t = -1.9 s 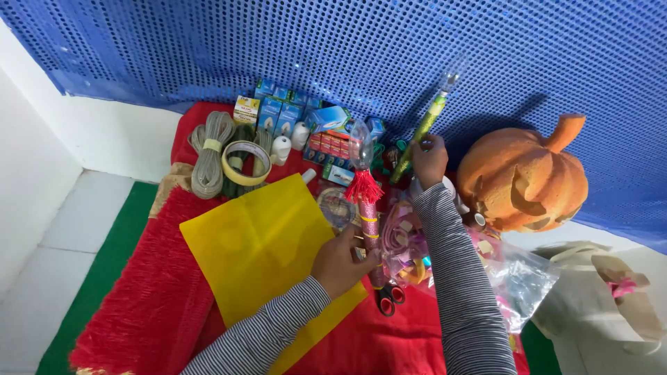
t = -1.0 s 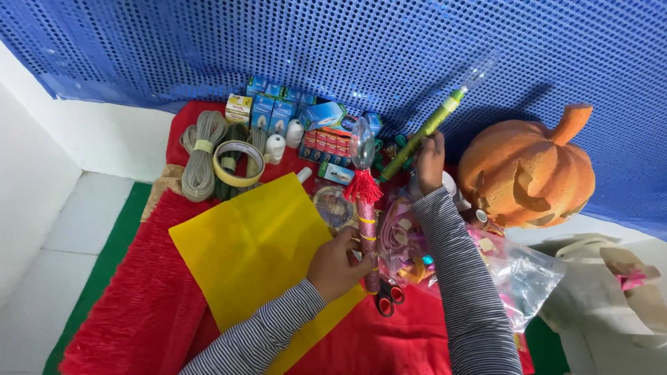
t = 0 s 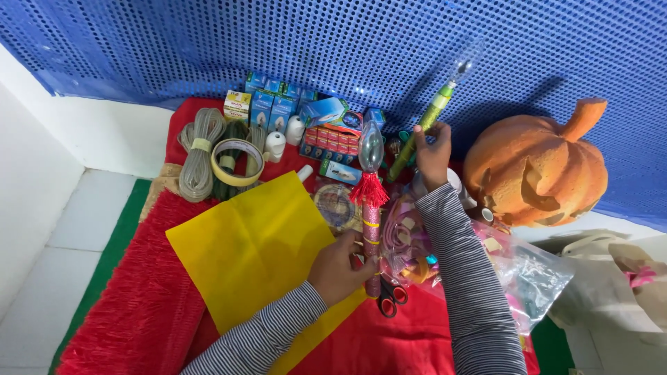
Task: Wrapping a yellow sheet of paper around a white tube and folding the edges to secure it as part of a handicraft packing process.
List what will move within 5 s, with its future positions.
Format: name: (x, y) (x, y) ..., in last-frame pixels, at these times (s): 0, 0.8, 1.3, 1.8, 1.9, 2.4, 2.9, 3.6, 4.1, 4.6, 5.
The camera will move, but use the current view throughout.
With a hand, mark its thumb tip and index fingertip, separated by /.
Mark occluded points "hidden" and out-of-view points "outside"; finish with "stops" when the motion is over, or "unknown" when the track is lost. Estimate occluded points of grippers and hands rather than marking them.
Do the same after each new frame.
green glitter candle lamp: (429, 117) (441, 121) (441, 121) (444, 122) (444, 122) (449, 120) stops
pink candle lamp with red tassel: (371, 211) (372, 213) (371, 212) (371, 213) (372, 213) (374, 213) (368, 203) (431, 126) (419, 123) (414, 119) (415, 119)
left hand: (376, 262)/(367, 246) (376, 261)/(368, 245) (376, 260)/(366, 245) (376, 260)/(367, 246) (376, 260)/(367, 246) (377, 261)/(367, 245) (371, 254)/(362, 236) (366, 250)/(363, 221) (371, 256)/(368, 224) stops
right hand: (419, 125)/(432, 125) (425, 129)/(444, 131) (424, 129)/(443, 132) (428, 128)/(448, 131) (426, 129)/(451, 129) (447, 142)/(468, 134) (371, 236)/(373, 214) (420, 141)/(428, 137) (408, 133)/(419, 131) (407, 129)/(416, 125) (407, 130)/(416, 126)

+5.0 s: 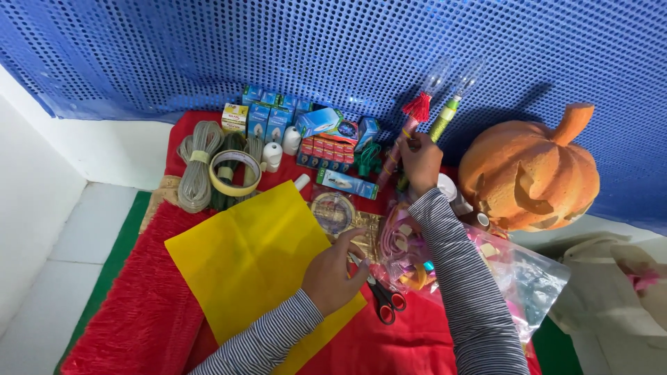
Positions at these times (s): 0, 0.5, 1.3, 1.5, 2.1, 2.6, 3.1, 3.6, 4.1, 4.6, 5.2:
white tube: (301, 181) (301, 181) (301, 181) (301, 181) (283, 194) (287, 191) (291, 188) (354, 199) (353, 239) (357, 241) (326, 233)
left hand: (369, 261)/(365, 230) (367, 263)/(363, 230) (346, 255)/(334, 229) (331, 248)/(315, 216) (327, 246)/(310, 215) (330, 250)/(309, 215) (330, 251)/(310, 214) (323, 231)/(299, 199) (312, 228)/(315, 206) (321, 239)/(311, 199) (298, 212)/(280, 194)
right hand: (401, 138)/(410, 134) (401, 139)/(412, 131) (391, 151)/(411, 125) (373, 164)/(388, 136) (306, 194)/(293, 180) (298, 199)/(284, 185) (304, 171)/(298, 170) (392, 220)/(396, 206) (382, 261)/(385, 247) (383, 264)/(389, 250) (379, 277)/(382, 251)

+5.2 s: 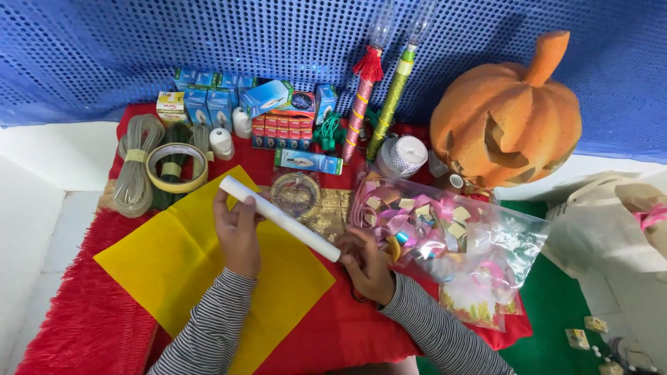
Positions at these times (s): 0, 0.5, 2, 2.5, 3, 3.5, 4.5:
yellow paper sheet: (217, 268) (217, 268) (217, 268) (217, 268) (217, 268) (216, 269) (253, 259)
white tube: (280, 219) (271, 227) (259, 239) stops
left hand: (249, 200)/(230, 183) (243, 203)/(227, 186) (233, 206)/(226, 189) stops
right hand: (347, 256)/(349, 228) (329, 265)/(325, 245) (319, 273)/(312, 260) (319, 272)/(312, 259) (319, 272)/(312, 259) (314, 281)/(309, 266) (336, 258)/(343, 254)

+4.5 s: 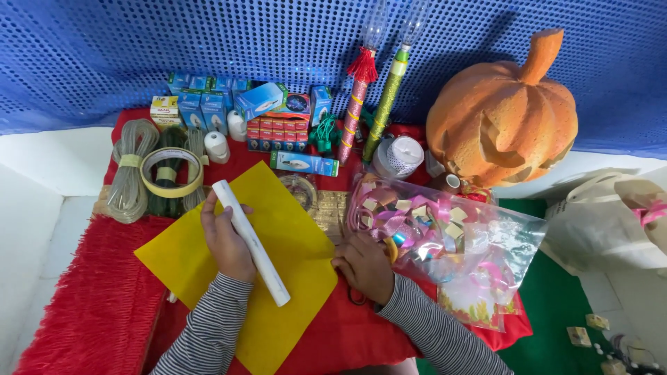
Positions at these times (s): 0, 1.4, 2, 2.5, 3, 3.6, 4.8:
yellow paper sheet: (248, 262) (230, 326) (243, 330) (264, 325) (264, 323) (258, 327) (259, 340)
white tube: (251, 243) (270, 328) (275, 335) (329, 329) (333, 317) (343, 306) (330, 290)
left hand: (226, 212)/(214, 193) (249, 294)/(238, 277) (252, 302)/(242, 283) (313, 299)/(293, 275) (315, 299)/(288, 268) (324, 334)/(314, 291) (334, 330)/(307, 281)
right hand: (331, 260)/(339, 256) (354, 278)/(346, 261) (323, 340)/(317, 315) (351, 307)/(330, 288) (332, 333)/(325, 300) (339, 314)/(338, 282) (329, 300)/(338, 271)

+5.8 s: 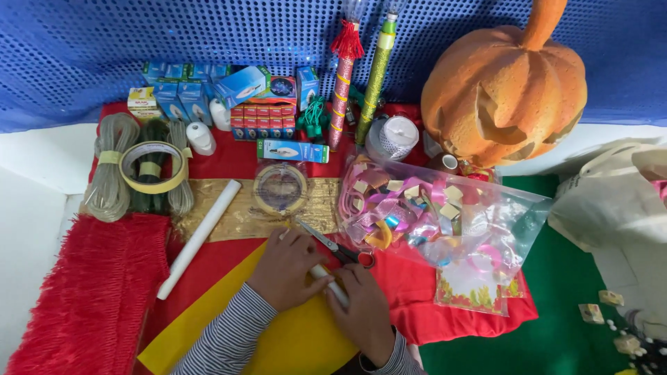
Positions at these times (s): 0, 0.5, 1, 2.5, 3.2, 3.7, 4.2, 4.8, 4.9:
yellow paper sheet: (258, 325) (258, 325) (258, 325) (314, 280) (307, 245) (306, 255) stops
white tube: (323, 279) (326, 276) (325, 279) (371, 238) (310, 287) (304, 302) (305, 310) stops
left hand: (332, 278)/(322, 263) (323, 277)/(332, 261) (320, 278)/(328, 268) (263, 277)/(247, 253) (238, 274)/(230, 248) (279, 330)/(276, 301) (292, 340)/(295, 339) (300, 348)/(292, 316) (291, 346)/(278, 302)
right hand: (327, 287)/(334, 272) (325, 287)/(336, 282) (329, 296)/(334, 280) (382, 261)/(390, 241) (337, 300)/(329, 278) (329, 309)/(317, 291) (321, 349)/(318, 316) (327, 330)/(322, 321) (327, 328)/(325, 321)

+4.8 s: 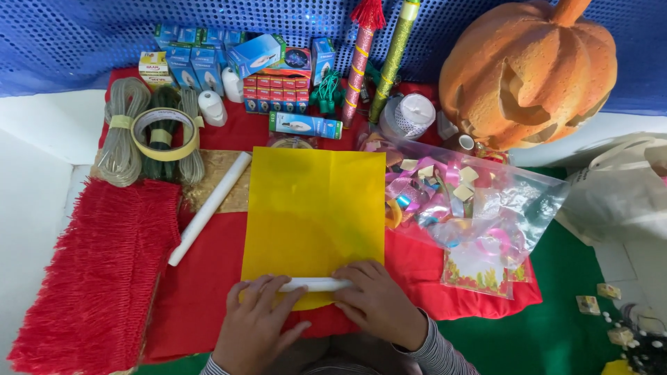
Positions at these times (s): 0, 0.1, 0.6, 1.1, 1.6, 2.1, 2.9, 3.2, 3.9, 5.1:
left hand: (308, 320)/(301, 289) (299, 318)/(287, 275) (271, 309)/(271, 270) (263, 303)/(270, 275) (266, 307)/(263, 270) (280, 306)/(274, 282) (278, 302)/(272, 282) (278, 303)/(270, 281) (261, 306)/(247, 274) (264, 308)/(256, 270)
right hand: (335, 303)/(331, 294) (336, 302)/(333, 295) (337, 301)/(336, 294) (337, 307)/(336, 292) (339, 311)/(336, 292) (347, 309)/(342, 287) (367, 295)/(366, 286) (366, 299)/(367, 286) (370, 303)/(369, 290) (367, 305)/(366, 276)

